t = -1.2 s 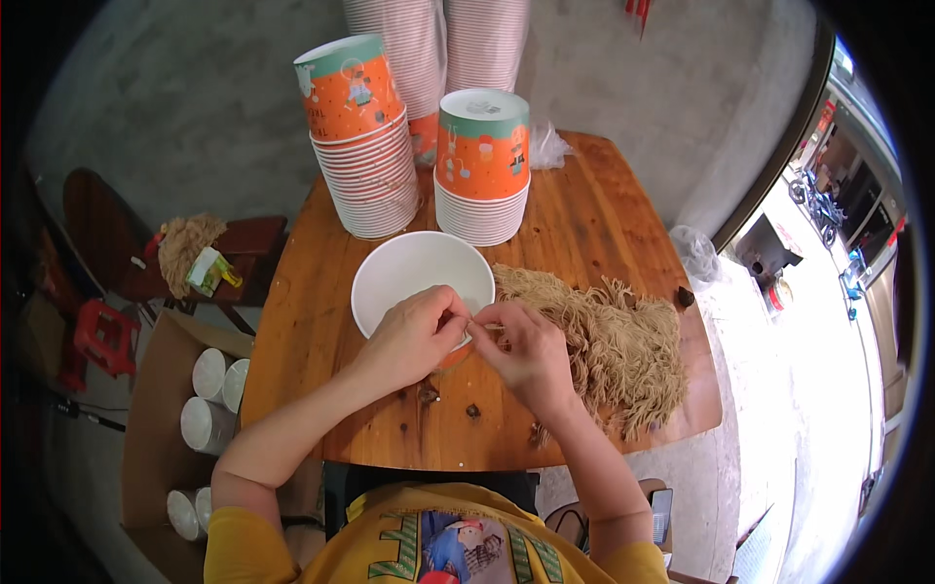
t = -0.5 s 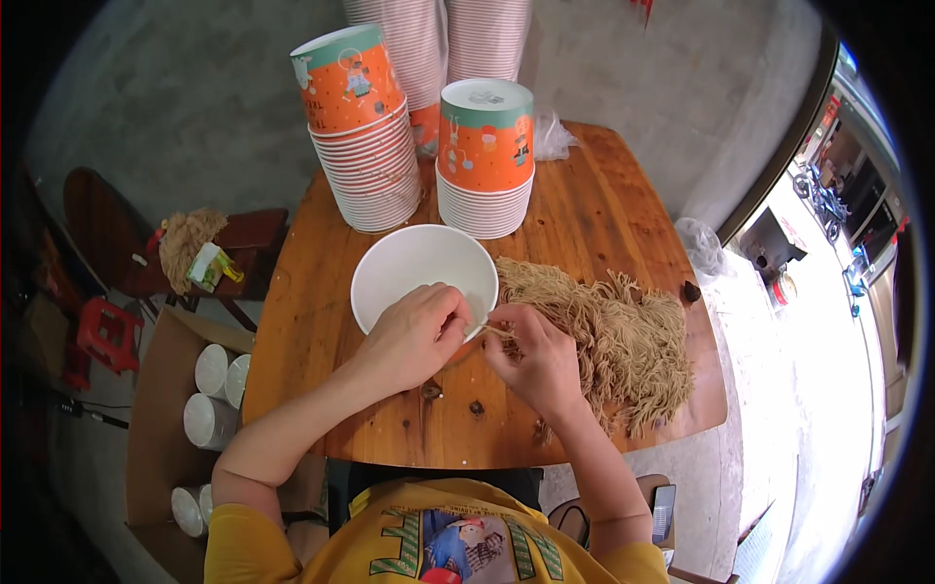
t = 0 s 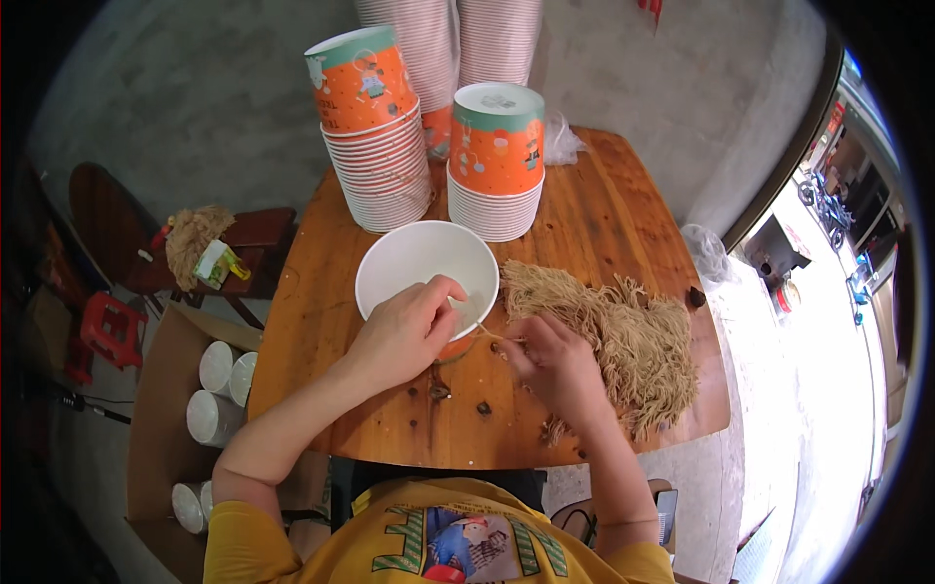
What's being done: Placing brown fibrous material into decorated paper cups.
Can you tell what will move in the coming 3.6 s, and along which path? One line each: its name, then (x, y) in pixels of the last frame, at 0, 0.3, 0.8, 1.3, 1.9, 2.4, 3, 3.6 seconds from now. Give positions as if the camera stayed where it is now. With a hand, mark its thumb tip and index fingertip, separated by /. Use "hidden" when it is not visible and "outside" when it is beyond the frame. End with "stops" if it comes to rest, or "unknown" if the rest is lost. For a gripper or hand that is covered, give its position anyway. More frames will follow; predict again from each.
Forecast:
orange decorated paper cup with white inside: (428, 283) (433, 294) (448, 288) (444, 287) (443, 287) (444, 290) (443, 292) (435, 296)
short brown twine strand: (492, 334) (475, 325) (460, 309) (447, 294) (423, 327) (433, 308) (441, 292) (436, 269)
left hand: (456, 317)/(449, 310) (454, 368)/(441, 354) (435, 320)/(426, 322) (422, 343)/(415, 336) (429, 346)/(410, 325) (425, 337)/(420, 327) (412, 352)/(415, 345) (355, 308)/(363, 306)
right hand: (513, 341)/(520, 332) (484, 308)/(487, 301) (443, 305)/(450, 300) (455, 276)/(468, 274) (435, 334)/(436, 321) (442, 298)/(439, 292) (461, 277)/(453, 267) (518, 242)/(505, 235)

